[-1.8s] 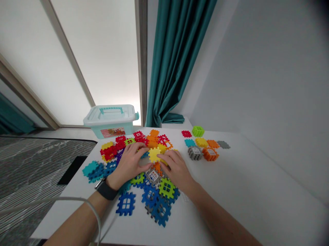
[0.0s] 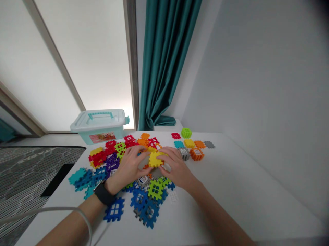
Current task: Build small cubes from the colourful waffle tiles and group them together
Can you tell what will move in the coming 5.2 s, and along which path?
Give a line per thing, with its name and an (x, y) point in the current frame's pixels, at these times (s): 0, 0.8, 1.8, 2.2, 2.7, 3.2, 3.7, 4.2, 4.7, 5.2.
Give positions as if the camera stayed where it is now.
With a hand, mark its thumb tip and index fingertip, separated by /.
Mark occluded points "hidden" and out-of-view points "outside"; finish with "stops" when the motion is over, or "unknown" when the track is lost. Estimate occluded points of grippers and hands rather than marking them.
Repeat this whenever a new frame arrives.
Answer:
solid yellow waffle tile: (155, 159) (193, 143) (190, 141) stops
left hand: (149, 166)/(151, 156) (173, 156)/(174, 154) (171, 159)/(173, 156) (171, 159)/(173, 156) (172, 159)/(173, 157) (171, 159)/(173, 157) (167, 152)/(169, 150) (146, 150)/(148, 150) (124, 153)/(127, 153) (118, 156)/(122, 151)
right hand: (161, 166)/(157, 161) (196, 151)/(193, 145) (195, 147)/(194, 142) (195, 147)/(193, 143) (194, 147)/(192, 142) (196, 145)/(193, 141) (187, 148)/(184, 145) (169, 154)/(165, 154) (148, 162)/(144, 162) (149, 165)/(145, 163)

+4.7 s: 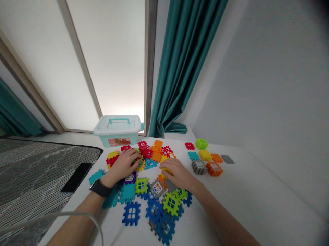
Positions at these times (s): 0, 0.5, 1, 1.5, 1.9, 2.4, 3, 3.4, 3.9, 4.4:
lime green window tile: (136, 152) (136, 152) (138, 155) (141, 157) (150, 162) (159, 170) (163, 169) (162, 168) (159, 169) (157, 167)
red waffle tile: hidden hidden hidden (133, 160) (141, 166) (152, 170) (154, 170) (159, 178) stops
left hand: (139, 160)/(142, 160) (133, 162)/(137, 157) (136, 161)/(139, 155) (138, 163)/(137, 158) (146, 169)/(147, 163) (155, 178)/(158, 172) (153, 175)/(154, 160) (154, 176)/(156, 162) (154, 176)/(154, 164) (152, 173)/(153, 162)
right hand: (163, 171)/(159, 171) (164, 175)/(159, 173) (163, 176)/(159, 174) (164, 177)/(159, 175) (164, 176)/(159, 172) (163, 171)/(162, 160) (166, 170)/(165, 162) (166, 169)/(164, 161) (164, 171)/(162, 162) (165, 174)/(160, 167)

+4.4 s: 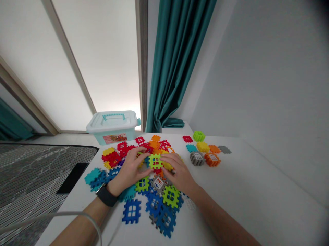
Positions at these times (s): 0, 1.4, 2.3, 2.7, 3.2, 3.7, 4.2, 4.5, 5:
lime green window tile: (155, 161) (158, 168) (155, 169) (156, 167) (157, 165) (157, 161) (157, 162) (162, 159) (187, 152)
left hand: (151, 168)/(151, 156) (153, 165)/(152, 168) (151, 162)/(148, 169) (151, 163)/(149, 168) (153, 170)/(153, 165) (153, 170)/(152, 157) (153, 170)/(152, 158) (157, 166)/(156, 155) (182, 161)/(179, 149)
right hand: (163, 167)/(158, 161) (161, 163)/(160, 164) (161, 167)/(158, 164) (163, 165)/(160, 165) (166, 168)/(160, 168) (163, 169)/(160, 164) (162, 170)/(158, 164) (167, 166)/(162, 159) (191, 159)/(188, 152)

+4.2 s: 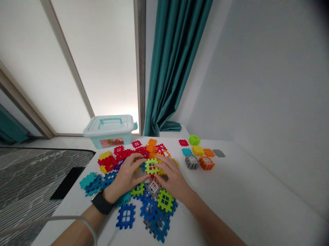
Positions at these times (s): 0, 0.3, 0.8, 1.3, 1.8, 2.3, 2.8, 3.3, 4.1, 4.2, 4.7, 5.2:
lime green window tile: (152, 166) (156, 163) (180, 157) (197, 142) (195, 136) stops
left hand: (148, 174)/(147, 162) (152, 170)/(151, 159) (177, 165)/(174, 153) (180, 164)/(180, 159) (178, 165)/(180, 160) (178, 165)/(180, 161) (178, 164)/(180, 161) (177, 165)/(179, 161) (178, 165)/(180, 160) (177, 164)/(179, 159) (172, 156)/(172, 154) (161, 168)/(162, 166)
right hand: (157, 174)/(153, 168) (162, 170)/(157, 162) (186, 162)/(183, 156) (200, 146)/(199, 142) (198, 139)/(196, 137) (199, 140)/(197, 137) (198, 140)/(197, 139) (198, 140)/(197, 139) (195, 139)/(193, 138) (194, 139)/(191, 138) (182, 149)/(179, 147) (171, 166)/(167, 164)

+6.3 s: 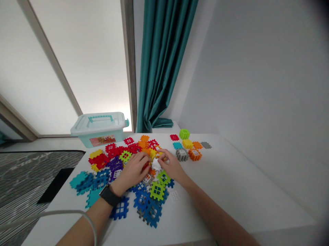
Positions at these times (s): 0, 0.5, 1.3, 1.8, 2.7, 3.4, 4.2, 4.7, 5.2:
solid grey waffle tile: (157, 164) (152, 160) (149, 158) (151, 158) (150, 155) (150, 156) (150, 156) (150, 159) (152, 160)
left hand: (148, 166)/(151, 164) (146, 164)/(149, 159) (143, 159)/(145, 157) (148, 163)/(147, 153) (145, 162)/(145, 151) (146, 163)/(147, 152) (146, 162)/(146, 151) (146, 162)/(147, 158) (145, 157)/(146, 160)
right hand: (159, 161)/(156, 153) (153, 155)/(155, 154) (156, 159)/(152, 161) (158, 157)/(155, 152) (154, 164)/(150, 155) (155, 163)/(150, 154) (158, 161)/(151, 153) (157, 159)/(152, 158) (157, 155)/(154, 155)

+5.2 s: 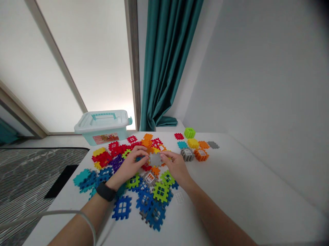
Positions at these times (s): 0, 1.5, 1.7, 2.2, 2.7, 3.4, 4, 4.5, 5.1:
solid grey waffle tile: (155, 159) (153, 157) (153, 157) (152, 157) (156, 158) (184, 160) (212, 154) (215, 143) (214, 144)
left hand: (148, 156)/(149, 160) (150, 163)/(149, 151) (150, 164)/(149, 152) (150, 163)/(149, 152) (152, 164)/(151, 152) (182, 169)/(178, 156) (180, 163)/(181, 158) (179, 166)/(181, 160) (179, 166)/(180, 159)
right hand: (161, 155)/(157, 154) (157, 164)/(155, 152) (156, 164)/(154, 154) (157, 164)/(154, 154) (161, 163)/(157, 158) (186, 167)/(184, 159) (214, 161)/(213, 155) (219, 148)/(217, 146) (216, 148)/(213, 145)

